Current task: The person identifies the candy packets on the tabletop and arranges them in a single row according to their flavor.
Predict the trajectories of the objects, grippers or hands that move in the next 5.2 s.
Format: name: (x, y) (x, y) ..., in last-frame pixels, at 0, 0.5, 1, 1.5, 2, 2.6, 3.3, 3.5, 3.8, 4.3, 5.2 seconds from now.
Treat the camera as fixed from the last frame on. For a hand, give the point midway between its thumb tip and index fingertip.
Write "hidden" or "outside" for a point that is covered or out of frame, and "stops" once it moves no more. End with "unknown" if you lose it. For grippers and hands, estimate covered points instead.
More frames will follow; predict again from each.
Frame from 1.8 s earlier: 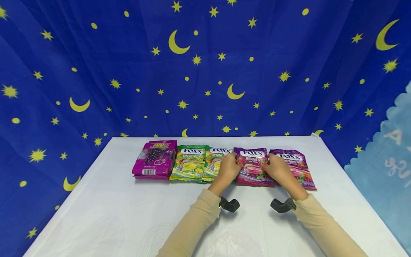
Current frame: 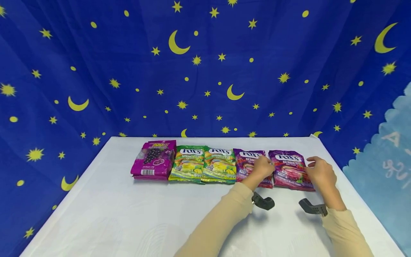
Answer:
purple Fox's Berries candy packet: (291, 170) (290, 171) (292, 174) (286, 179) (268, 183) (246, 181) (240, 178) stops
right hand: (308, 165) (308, 166) (306, 170) (301, 174) (283, 178) (262, 174) (257, 171) stops

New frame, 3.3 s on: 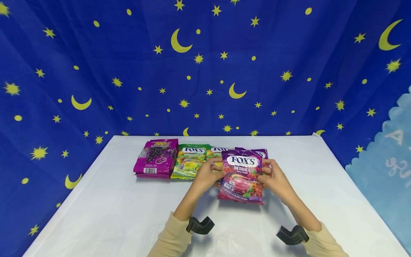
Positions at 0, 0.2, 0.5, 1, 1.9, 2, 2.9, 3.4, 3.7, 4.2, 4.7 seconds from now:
purple Fox's Berries candy packet: (242, 176) (242, 177) (242, 177) (242, 177) (242, 177) (242, 177) (247, 181) (266, 176) (278, 173) (287, 168) hidden
left hand: (223, 166) (223, 167) (223, 169) (223, 169) (223, 170) (223, 170) (229, 173) (249, 167) (261, 164) (271, 161) unknown
right hand: (259, 169) (259, 170) (259, 168) (259, 168) (259, 167) (260, 167) (265, 171) (282, 167) (293, 165) (303, 162) unknown

